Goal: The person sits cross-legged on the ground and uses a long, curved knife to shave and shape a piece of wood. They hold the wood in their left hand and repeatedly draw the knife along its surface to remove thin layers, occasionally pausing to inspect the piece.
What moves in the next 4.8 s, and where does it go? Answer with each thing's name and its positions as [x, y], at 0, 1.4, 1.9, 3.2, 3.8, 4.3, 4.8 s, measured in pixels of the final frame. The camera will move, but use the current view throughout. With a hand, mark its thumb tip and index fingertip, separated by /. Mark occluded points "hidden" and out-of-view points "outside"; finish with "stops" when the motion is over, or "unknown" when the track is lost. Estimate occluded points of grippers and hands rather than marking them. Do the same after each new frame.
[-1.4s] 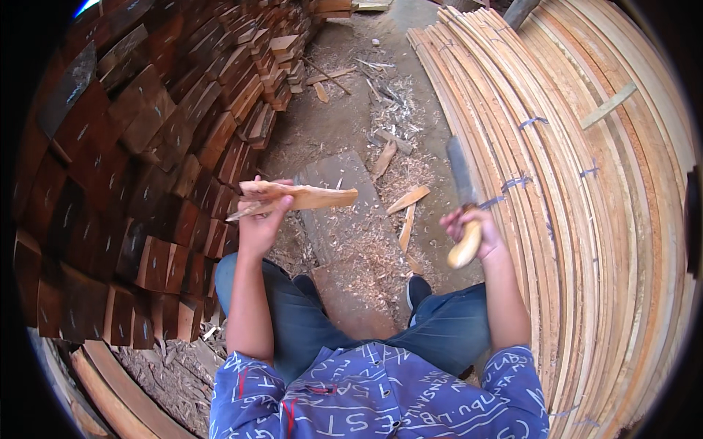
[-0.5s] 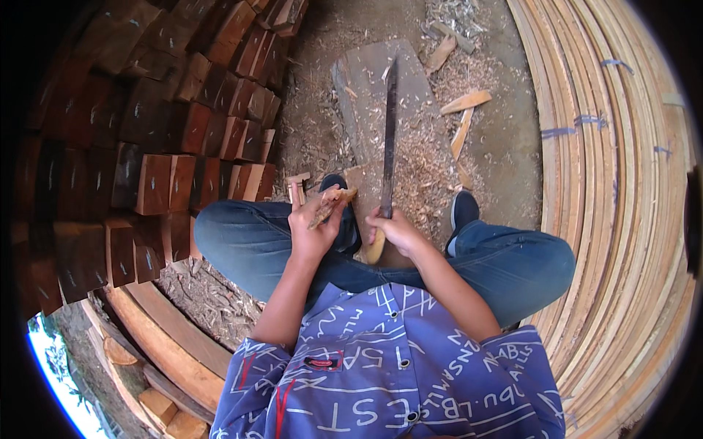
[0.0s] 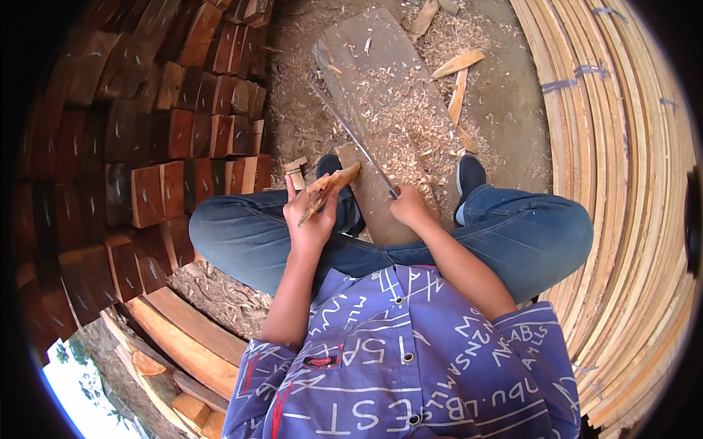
long knife with wooden handle: [360, 145] [308, 156] [295, 161] [333, 153] [313, 158] [326, 157] [339, 153]
tapered wood piece with splintered end: [327, 187] [331, 206] stops
left hand: [333, 191]/[329, 181] [334, 210]/[326, 207] [328, 212]/[304, 208] [327, 209]/[307, 203] [325, 211]/[311, 210] [323, 208]/[302, 205] [323, 210]/[306, 205]
right hand: [382, 201]/[393, 202] [361, 207]/[369, 209] [359, 208]/[365, 209] [377, 203]/[378, 201] [372, 205]/[373, 201] [376, 202]/[380, 201] [381, 200]/[381, 198]

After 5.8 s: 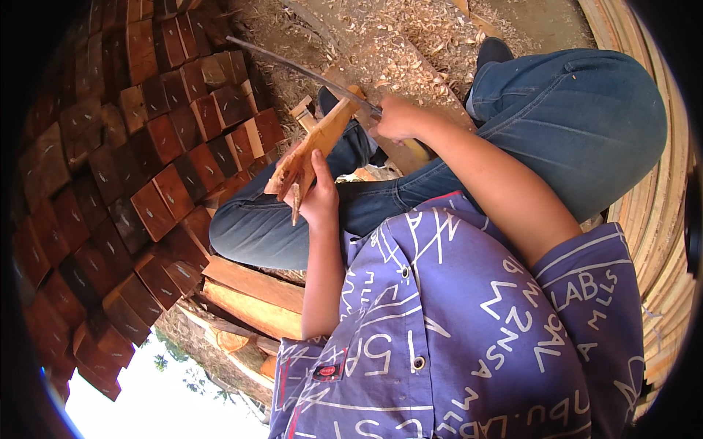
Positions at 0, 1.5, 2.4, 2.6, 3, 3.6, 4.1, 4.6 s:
long knife with wooden handle: [324, 81] [285, 106] [287, 106] [310, 95] [312, 94] [305, 86] [280, 98] [260, 119]
left hand: [312, 150]/[289, 151] [312, 150]/[321, 150] [309, 153]/[324, 154] [308, 151]/[322, 153] [307, 152]/[322, 155] [324, 159]/[314, 149] [318, 160]/[311, 152] [318, 154]/[312, 152]
right hand: [366, 132]/[384, 132] [363, 137]/[373, 134] [369, 136]/[375, 130] [379, 131]/[384, 125] [380, 124]/[386, 120] [374, 122]/[383, 119] [359, 135]/[372, 133] [349, 146]/[360, 147]

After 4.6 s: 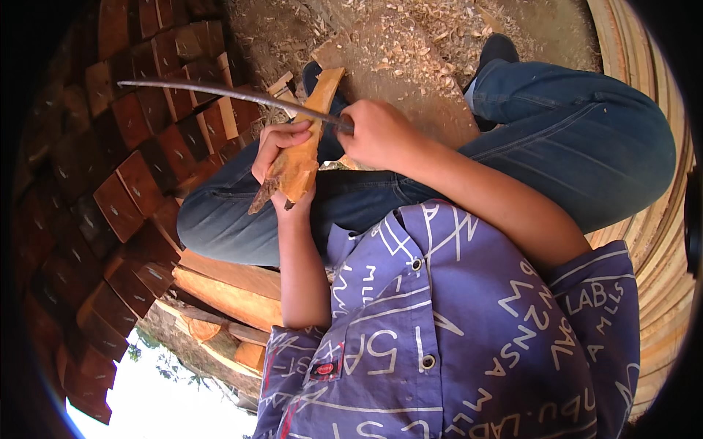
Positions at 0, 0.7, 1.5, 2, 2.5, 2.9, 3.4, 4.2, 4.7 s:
long knife with wooden handle: [244, 95] [276, 72] [247, 93] [275, 71] [249, 89] [245, 94] [254, 99] [269, 86] [287, 71]
tapered wood piece with splintered end: [304, 137] [298, 136] [289, 137] [293, 131] [285, 134] stops
left hand: [315, 141]/[307, 137] [296, 138]/[297, 136] [281, 134]/[286, 138] [291, 134]/[292, 136] [284, 144]/[280, 137] [282, 148]/[276, 138] [285, 148]/[279, 139] [282, 146]/[279, 136] [281, 143]/[277, 137]
right hand: [345, 131]/[356, 133] [356, 122]/[367, 125] [347, 127]/[354, 127] [358, 118]/[367, 117] [346, 128]/[354, 127] [346, 131]/[353, 130] [361, 122]/[369, 120] [362, 114]/[373, 115] [371, 114]/[378, 111]

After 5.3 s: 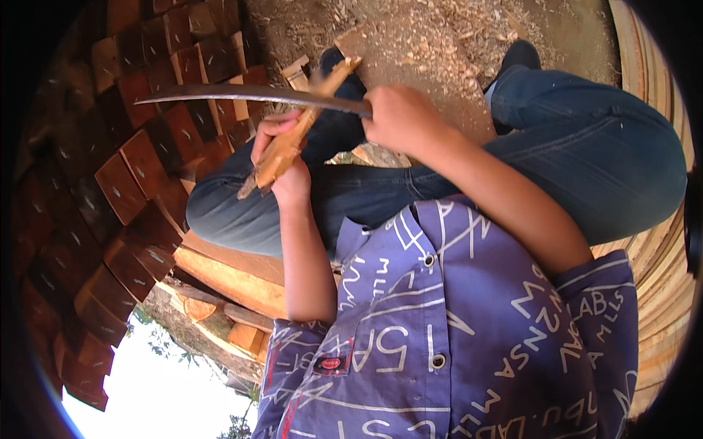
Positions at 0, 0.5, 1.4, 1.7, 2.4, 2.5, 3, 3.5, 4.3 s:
long knife with wooden handle: [261, 93] [327, 57] [290, 71] [318, 59] [310, 30] [302, 30] [361, 9] [345, 41] [305, 45]
tapered wood piece with splintered end: [299, 127] [303, 128] [312, 132] [317, 135] [330, 104] [329, 104] [321, 119] [322, 116] [309, 119]
left hand: [299, 134]/[295, 126] [297, 128]/[300, 127] [314, 134]/[310, 132] [339, 142]/[321, 127] [349, 104]/[329, 90] [348, 104]/[329, 90] [335, 121]/[318, 101] [336, 114]/[318, 95] [325, 118]/[309, 107]
right hand: [378, 119]/[383, 113] [399, 105]/[404, 101] [367, 114]/[386, 114] [367, 118]/[389, 118] [377, 88]/[400, 88] [375, 83]/[395, 91] [438, 91]/[444, 84] [409, 86]/[405, 107] [383, 90]/[394, 101]

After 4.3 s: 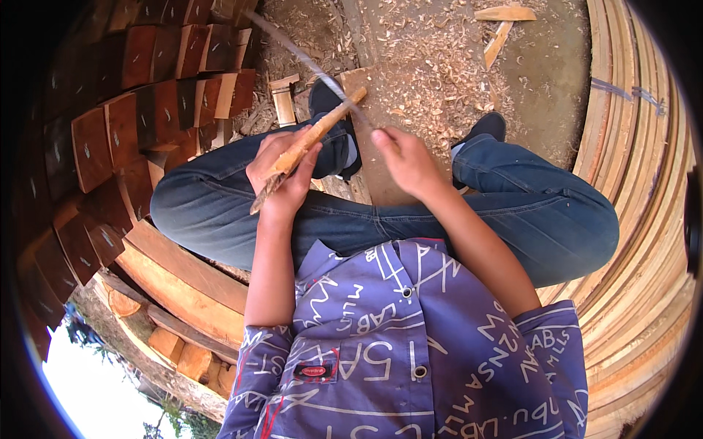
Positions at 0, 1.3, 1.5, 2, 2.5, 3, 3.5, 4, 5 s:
long knife with wooden handle: [319, 70] [311, 72] [294, 85] [281, 82] [285, 78] [324, 69] [308, 64] [312, 66] [301, 75]
tapered wood piece with splintered end: [305, 143] [301, 137] [301, 135] [305, 135] [298, 133] [295, 132] [297, 127] stops
left hand: [319, 145]/[310, 131] [311, 140]/[298, 131] [310, 137]/[296, 129] [314, 137]/[302, 130] [307, 135]/[293, 131] [304, 136]/[291, 133] [303, 132]/[281, 126] [307, 134]/[282, 127] [309, 131]/[286, 123]
right hand: [374, 133]/[376, 145] [361, 128]/[367, 145] [353, 139]/[362, 151] [353, 138]/[360, 147] [353, 136]/[360, 146] [365, 125]/[374, 142] [361, 121]/[371, 134] [356, 124]/[364, 134] [363, 120]/[372, 128]

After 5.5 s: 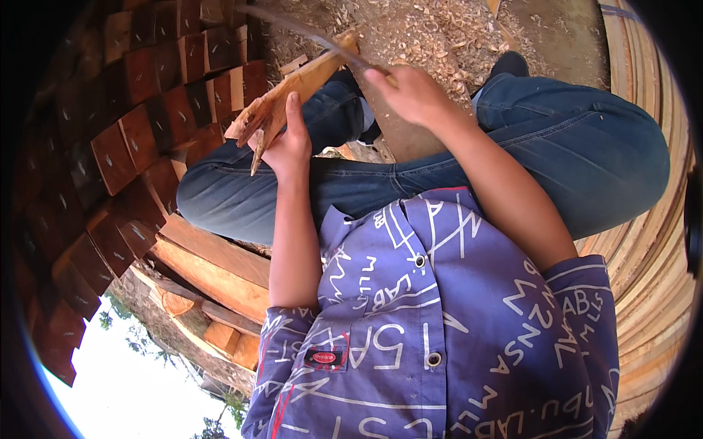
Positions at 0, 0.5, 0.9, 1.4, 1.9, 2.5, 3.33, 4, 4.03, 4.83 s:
long knife with wooden handle: [319, 37] [314, 45] [326, 37] [307, 45] [293, 36] [276, 57] [267, 66] [286, 45] [276, 52] outside
tapered wood piece with splintered end: [290, 92] [293, 97] [294, 92] [288, 93] [292, 95] [291, 99] [290, 99] [294, 95] [290, 93] [318, 92]
left hand: [292, 95]/[276, 96] [299, 99]/[272, 100] [301, 96]/[270, 97] [290, 95]/[270, 96] [297, 95]/[279, 95] [296, 96]/[273, 96] [299, 98]/[279, 98] [302, 94]/[280, 95] [302, 92]/[281, 93] [324, 107]/[320, 85]
right hand: [365, 73]/[384, 88] [362, 83]/[388, 101] [369, 73]/[387, 94] [353, 87]/[373, 96] [351, 81]/[368, 96] [352, 87]/[366, 89] [348, 94]/[364, 93] [351, 83]/[375, 92] [343, 86]/[368, 90] [387, 70]/[399, 64]

